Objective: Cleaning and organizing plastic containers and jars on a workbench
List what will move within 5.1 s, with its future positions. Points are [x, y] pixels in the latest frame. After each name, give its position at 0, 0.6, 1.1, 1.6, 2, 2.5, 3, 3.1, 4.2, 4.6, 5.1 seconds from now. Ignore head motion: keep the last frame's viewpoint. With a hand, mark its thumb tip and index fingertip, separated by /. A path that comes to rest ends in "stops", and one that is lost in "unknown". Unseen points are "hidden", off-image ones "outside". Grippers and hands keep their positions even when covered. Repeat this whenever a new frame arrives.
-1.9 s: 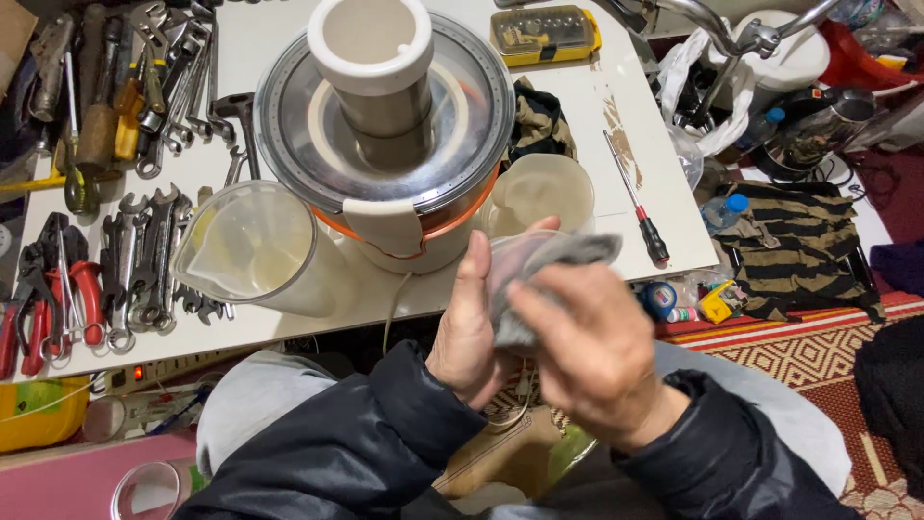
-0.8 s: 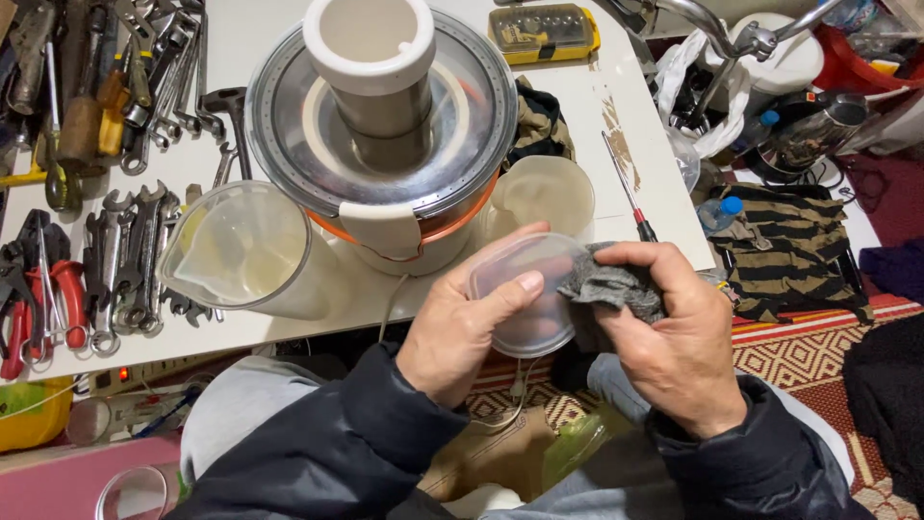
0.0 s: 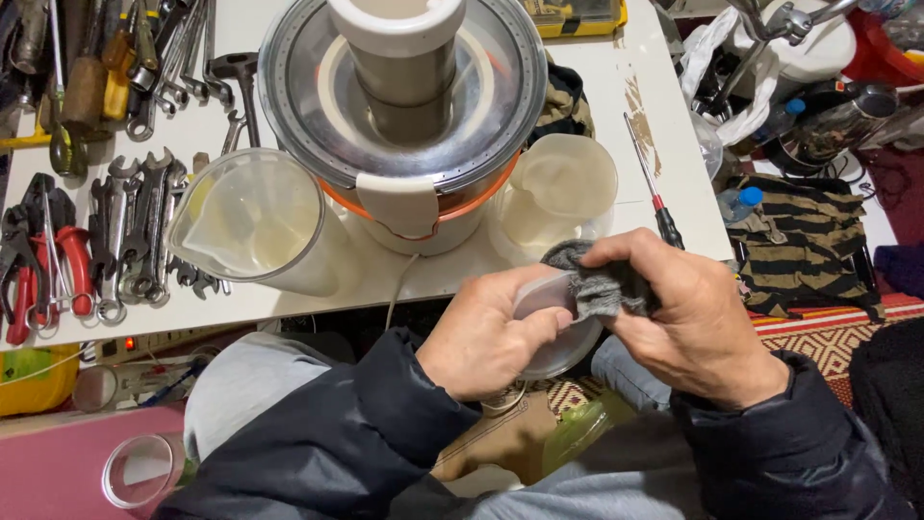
translucent plastic lid with spout tab: [557, 325] [558, 320] [550, 318] [547, 336] [542, 339] [534, 325] [520, 341] [520, 322] [520, 322] [522, 343] [524, 367]
gray cleaning cloth: [603, 285] [615, 282] [603, 294] [592, 294] [587, 294] [608, 277] [579, 302] [596, 286] [597, 286] [590, 291] [602, 306]
left hand: [555, 322]/[570, 297] [559, 320]/[575, 281] [548, 319]/[565, 295] [546, 331]/[551, 305] [540, 328]/[547, 315] [541, 324]/[549, 293] [525, 336]/[527, 310] [528, 330]/[525, 292] [525, 326]/[518, 306] [527, 343]/[525, 320] [527, 357]/[528, 348]
right hand: [612, 315]/[594, 265] [604, 302]/[601, 266] [608, 315]/[598, 271] [600, 322]/[576, 273] [595, 321]/[580, 269] [599, 299]/[590, 258] [572, 325]/[548, 290] [584, 311]/[572, 270] [584, 310]/[571, 269] [583, 320]/[553, 268] [598, 344]/[563, 284]

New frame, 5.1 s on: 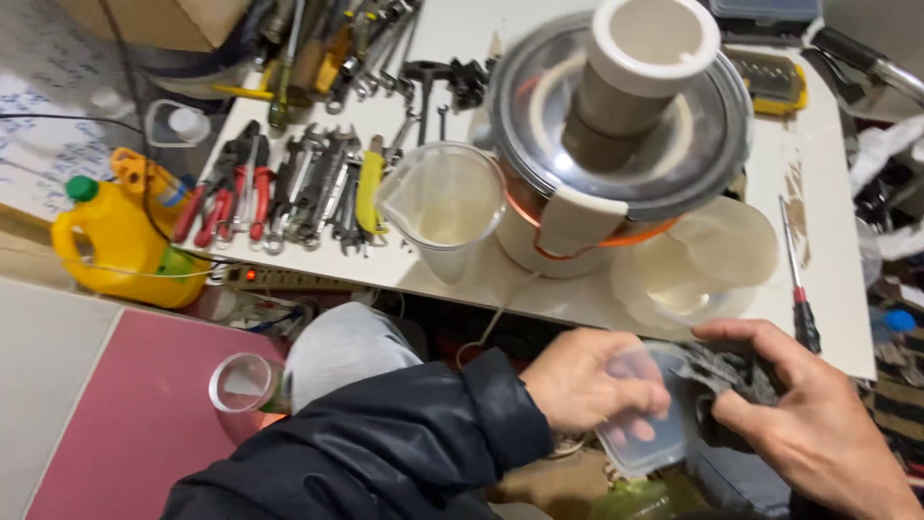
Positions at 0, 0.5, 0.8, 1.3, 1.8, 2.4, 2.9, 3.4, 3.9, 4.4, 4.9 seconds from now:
translucent plastic lid with spout tab: [647, 409] [635, 450] [633, 434] [629, 449] [635, 428] [636, 414] [589, 374] [433, 294] [422, 230] [428, 227] [430, 230]
gray cleaning cloth: [729, 378] [689, 398] [704, 398] [809, 353] [859, 308] [787, 335] stops
left hand: [654, 401]/[654, 392] [646, 461]/[634, 451] [631, 438]/[636, 433] [632, 440]/[644, 410] [636, 403]/[643, 397] [624, 403]/[635, 395] [566, 473]/[572, 413] [357, 271]/[379, 256] [366, 192]/[375, 185] [391, 198]/[396, 183] [388, 195]/[402, 179]
right hand: [726, 414]/[699, 343] [701, 429]/[665, 367] [719, 434]/[681, 363] [833, 380]/[829, 312] [902, 296]/outside [759, 350]/[778, 298] [666, 397]/[659, 322] [489, 322]/[508, 246] [431, 298]/[488, 225] [416, 289]/[481, 226] [422, 292]/[484, 228]

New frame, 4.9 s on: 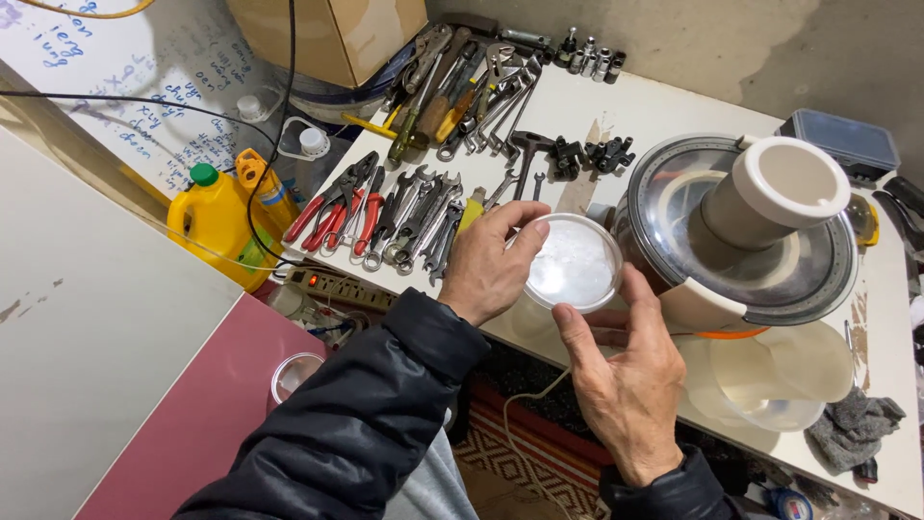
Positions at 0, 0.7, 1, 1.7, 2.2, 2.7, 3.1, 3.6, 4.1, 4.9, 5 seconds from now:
translucent plastic lid with spout tab: [570, 263] [567, 266] [568, 263] [555, 278] [557, 281] [552, 283] stops
tall translucent plastic pitcher: [546, 308] [546, 308] [546, 308] [528, 318] [528, 325] stops
left hand: [539, 227]/[544, 216] [541, 225]/[541, 228] [535, 238]/[535, 226] [545, 231]/[551, 227] [558, 231]/[559, 235] [542, 226]/[541, 238] [534, 215]/[527, 228] [512, 259]/[510, 261] [517, 222]/[517, 251] [508, 278]/[509, 262] [507, 279]/[508, 262]
right hand: [562, 314]/[621, 272] [551, 315]/[615, 281] [558, 315]/[619, 268] [583, 304]/[607, 282] [612, 295]/[597, 289] [603, 289]/[598, 260] [602, 289]/[600, 253] [600, 291]/[595, 253] [597, 292]/[589, 255] [543, 331]/[595, 250] [542, 331]/[594, 253]

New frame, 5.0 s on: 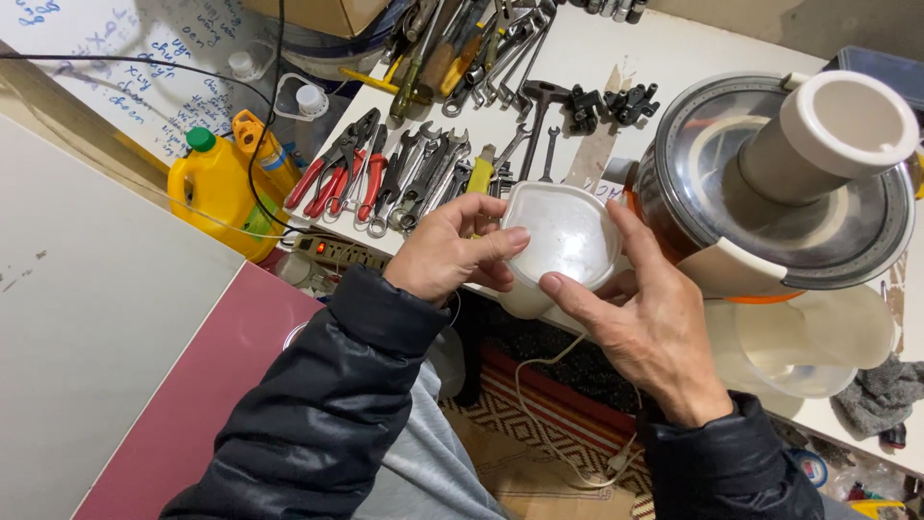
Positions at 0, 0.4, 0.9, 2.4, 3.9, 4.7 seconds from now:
translucent plastic lid with spout tab: [560, 237] [556, 239] [540, 231] [732, 232] [818, 350] outside
tall translucent plastic pitcher: [534, 285] [527, 289] [519, 287] [599, 260] [642, 316] outside
left hand: [517, 236]/[517, 219] [513, 217]/[518, 211] [504, 204]/[511, 216] [497, 229]/[539, 244] [547, 300]/[560, 239] [708, 396]/[715, 400]
right hand: [553, 289]/[610, 207] [530, 296]/[593, 197] [511, 286]/[555, 172] [783, 152]/[698, 145] [760, 363]/[829, 227] outside

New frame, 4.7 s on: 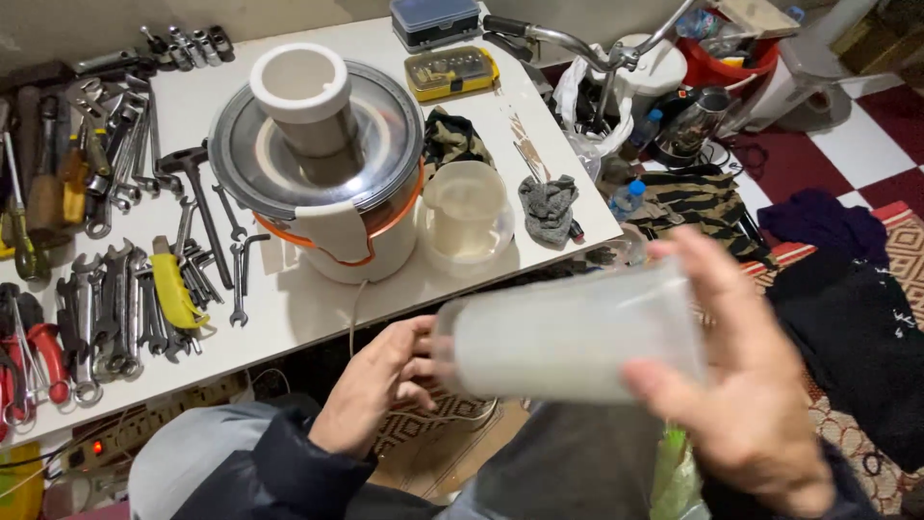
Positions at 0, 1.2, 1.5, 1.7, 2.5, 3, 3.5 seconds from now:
translucent plastic lid with spout tab: [687, 332] [823, 429] [747, 440] [715, 441] [599, 390] [612, 402] [612, 402]
tall translucent plastic pitcher: [570, 339] [765, 424] [714, 440] [683, 442] [592, 403] [604, 411] [604, 411]
green plastic bag: [673, 477] [673, 477] [673, 477] [668, 400] [672, 403] [663, 401] [655, 403]
left hand: [408, 331]/[441, 320] [641, 453]/[651, 427] [694, 457]/[705, 415] [625, 435]/[614, 410] [601, 400]/[603, 395] [599, 419]/[601, 401] [596, 429]/[597, 407]
right hand: [640, 378]/[672, 234] [779, 422]/[859, 402] [712, 430]/[775, 414] [687, 443]/[744, 418] [594, 391]/[635, 364] [597, 456]/[613, 448] [593, 444]/[623, 435]

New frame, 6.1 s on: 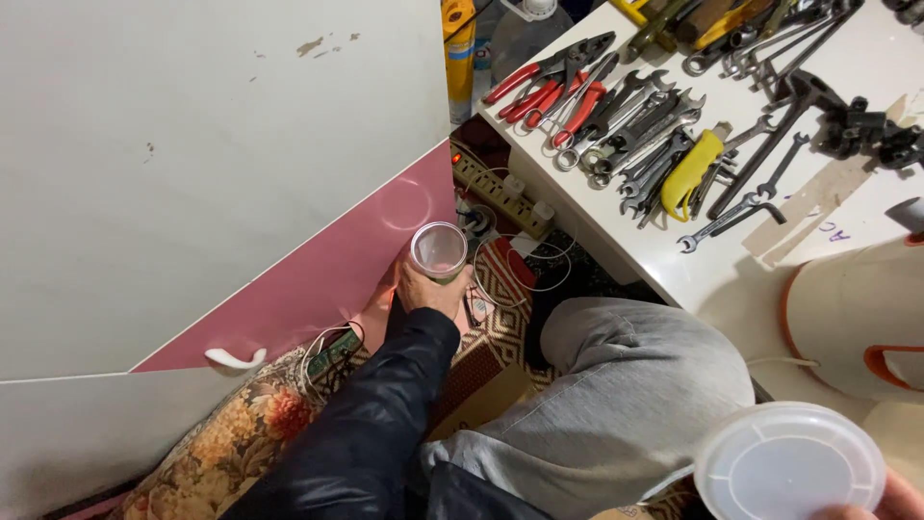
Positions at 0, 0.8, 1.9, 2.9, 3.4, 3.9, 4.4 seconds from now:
clear plastic jar with green label: [437, 257] outside outside outside outside outside outside
round translucent jar lid: [788, 465] outside outside outside outside outside outside
left hand: [470, 272]/[418, 249] outside outside [901, 456]/[895, 390] outside/[906, 418] outside [894, 447]/[908, 422]
right hand: [831, 510]/[837, 461] outside outside outside outside outside outside

